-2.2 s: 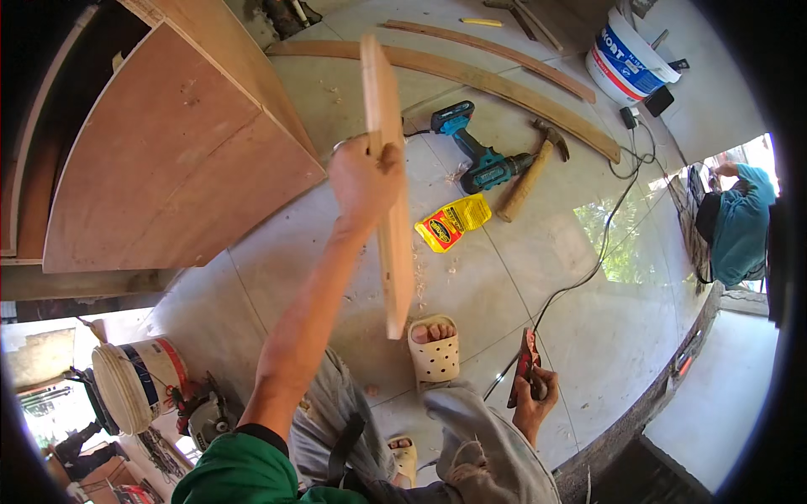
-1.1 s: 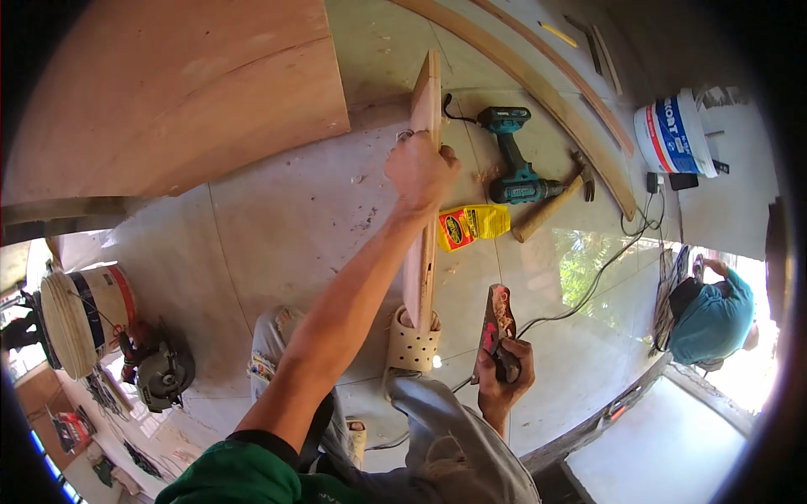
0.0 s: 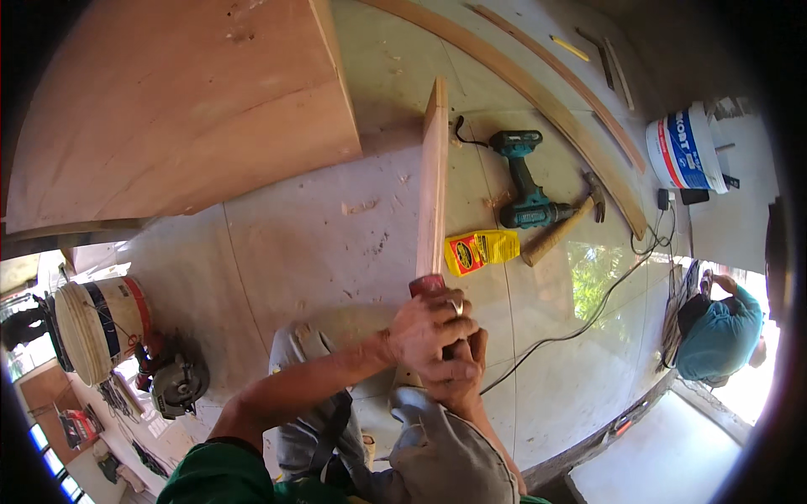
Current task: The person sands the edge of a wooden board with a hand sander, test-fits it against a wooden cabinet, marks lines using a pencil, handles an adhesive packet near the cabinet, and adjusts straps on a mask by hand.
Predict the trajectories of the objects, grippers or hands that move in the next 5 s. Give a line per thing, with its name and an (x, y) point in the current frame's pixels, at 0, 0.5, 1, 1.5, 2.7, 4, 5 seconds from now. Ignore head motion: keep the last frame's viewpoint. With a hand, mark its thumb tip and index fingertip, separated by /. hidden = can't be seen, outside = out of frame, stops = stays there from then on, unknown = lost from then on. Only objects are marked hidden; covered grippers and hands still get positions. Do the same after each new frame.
red hand plane: (436, 309) (461, 127) (456, 70) (458, 165) (442, 257) (452, 235) (464, 176)
left hand: (473, 371)/(472, 327) (499, 110)/(481, 126) (481, 37)/(459, 52) (490, 145)/(461, 146) (469, 264)/(459, 253) (478, 212)/(467, 208) (495, 136)/(477, 134)
right hand: (426, 356)/(439, 329) (448, 148)/(468, 122) (431, 81)/(448, 63) (435, 172)/(457, 146) (430, 309)/(443, 281) (436, 255)/(456, 221) (443, 181)/(464, 145)

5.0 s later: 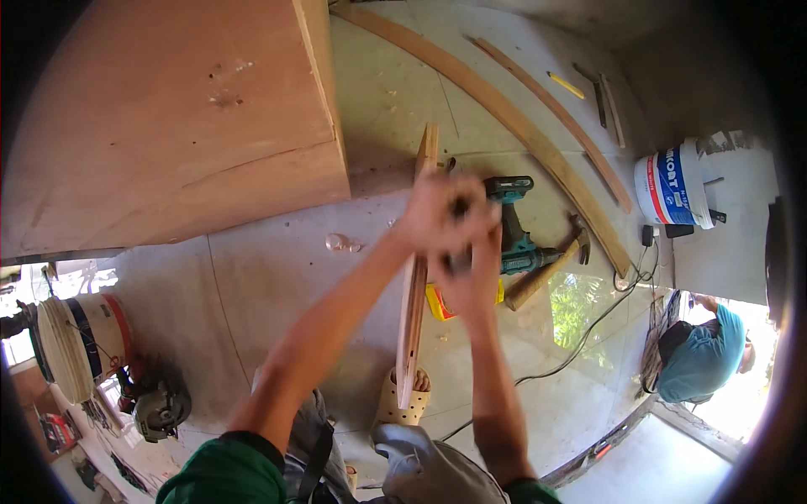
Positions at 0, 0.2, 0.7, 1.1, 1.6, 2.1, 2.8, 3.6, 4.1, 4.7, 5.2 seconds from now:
rectangular plywood board: (416, 265) (416, 265) (420, 255) (417, 255) (427, 264) (428, 268) (425, 268) (422, 268) (416, 265) (303, 436) outside
red hand plane: (456, 227) (440, 263) (513, 197) (431, 334) (469, 213) (481, 156) (463, 255) (476, 186) (507, 360) hidden hidden
left hand: (493, 187)/(474, 183) (478, 251)/(462, 242) (441, 368)/(395, 293) (437, 394)/(413, 333) (459, 400)/(428, 332) (461, 400)/(430, 331) unknown
right hand: (433, 230)/(458, 193) (423, 278)/(449, 247) (505, 202)/(516, 191) (423, 348)/(438, 336) (457, 224)/(473, 217) (468, 173)/(486, 168) (452, 267)/(468, 259) (467, 184)/(485, 180) (499, 357)/(507, 351) (486, 425)/(492, 421) (451, 391)/(457, 385)

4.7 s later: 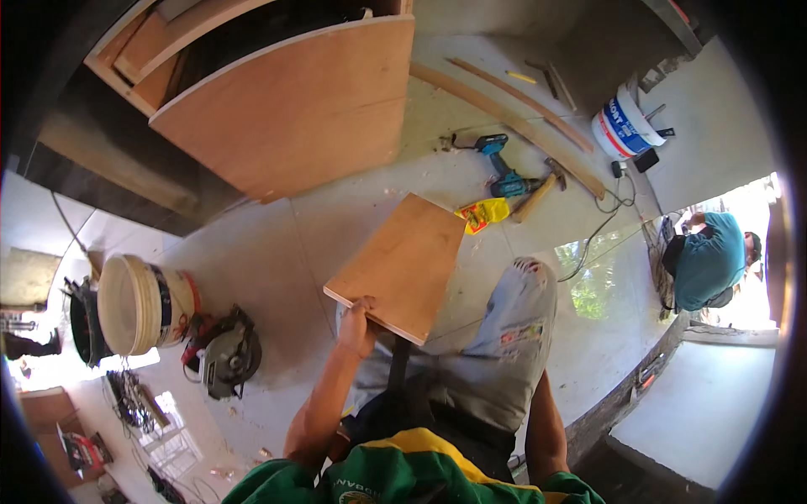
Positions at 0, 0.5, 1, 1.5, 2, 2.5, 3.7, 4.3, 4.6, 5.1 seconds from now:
rectangular plywood board: (400, 267) (398, 291) (416, 281) (420, 266) (426, 273) (437, 306) (429, 319) (424, 292) stops
left hand: (373, 298)/(379, 290) (407, 312)/(405, 297) (440, 287)/(447, 287) (445, 273)/(457, 273) (384, 299)/(401, 296) (379, 280)/(394, 295) (373, 298)/(372, 309) (403, 329)/(389, 307) (405, 328)/(393, 311) (406, 329)/(394, 313)
right hand: (529, 335)/(534, 332) (494, 318)/(497, 313) (509, 307)/(512, 302) (495, 305)/(491, 259) (477, 295)/(465, 276) (490, 354)/(481, 334) (473, 371)/(463, 352) (475, 313)/(454, 295) (475, 306)/(455, 286) (469, 307)/(451, 285)

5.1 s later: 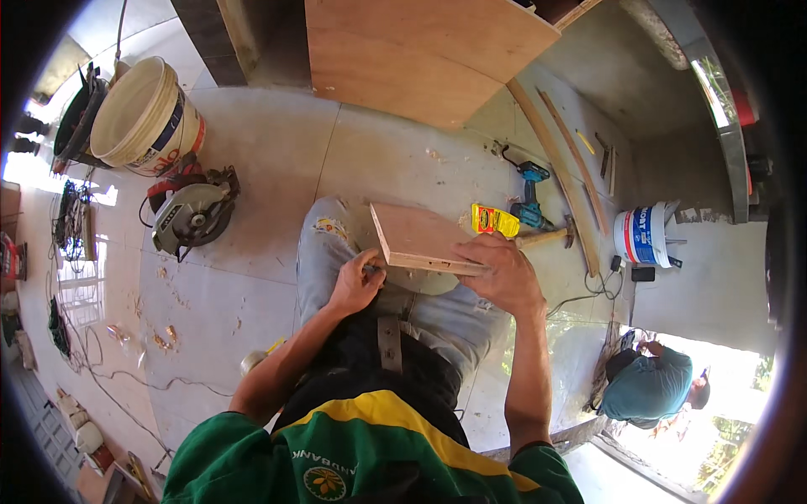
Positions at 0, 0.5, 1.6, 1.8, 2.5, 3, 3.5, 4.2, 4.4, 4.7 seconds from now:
rectangular plywood board: (426, 239) (422, 237) (411, 223) (415, 223) (407, 215) (423, 217) (483, 193) (501, 162) stops
red hand plane: hidden hidden hidden hidden hidden (466, 331) (509, 333) (544, 248) (536, 215) (522, 231)
left hand: (381, 274)/(378, 254) (392, 279)/(384, 255) (414, 238)/(415, 227) (413, 241)/(413, 228) (388, 243)/(391, 216) (395, 249)/(401, 229) (462, 238)/(467, 202) (485, 217)/(484, 176) (489, 226)/(485, 183) (488, 235)/(484, 191)
right hand: (464, 276)/(459, 247) (464, 275)/(458, 248) (494, 305)/(500, 293) (486, 333)/(486, 331) (428, 326)/(445, 317) (458, 327)/(465, 324) (506, 335)/(512, 334) (545, 249)/(553, 245) (529, 221)/(543, 219) (516, 242)/(532, 236)

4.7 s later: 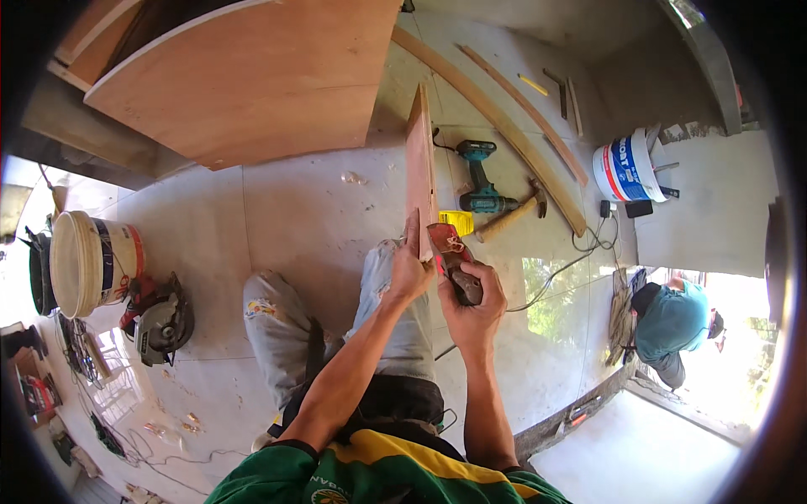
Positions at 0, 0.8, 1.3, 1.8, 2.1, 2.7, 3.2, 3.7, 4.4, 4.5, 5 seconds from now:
red hand plane: (454, 263) (449, 223) (448, 193) (452, 200) (462, 228) (451, 173) (461, 181) (460, 189) (462, 294) (458, 257) (453, 269)
left hand: (432, 255)/(411, 210) (439, 266)/(414, 225) (439, 268)/(419, 221) stops
right hand: (450, 278)/(466, 267) (443, 245)/(459, 233) (444, 211)/(460, 205) (446, 218)/(463, 210) (454, 236)/(473, 229) (448, 197)/(466, 192) (455, 206)/(471, 199) (453, 213)/(470, 205) (453, 294)/(472, 287) (452, 260)/(472, 254) (450, 277)/(470, 267)

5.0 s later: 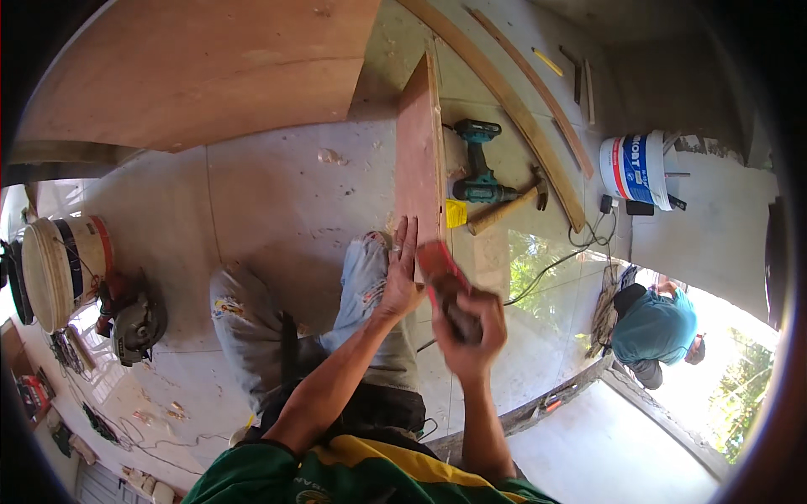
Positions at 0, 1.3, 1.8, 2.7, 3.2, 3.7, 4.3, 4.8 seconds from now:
red hand plane: (446, 291) (459, 156) (461, 153) (460, 307) (457, 310) (459, 315) (463, 278) (477, 338)
right hand: (442, 299)/(466, 292) (447, 171)/(469, 167) (451, 173)/(469, 168) (447, 323)/(464, 311) (446, 320)/(461, 311) (449, 323)/(465, 314) (453, 291)/(470, 283) (462, 358)/(482, 348)

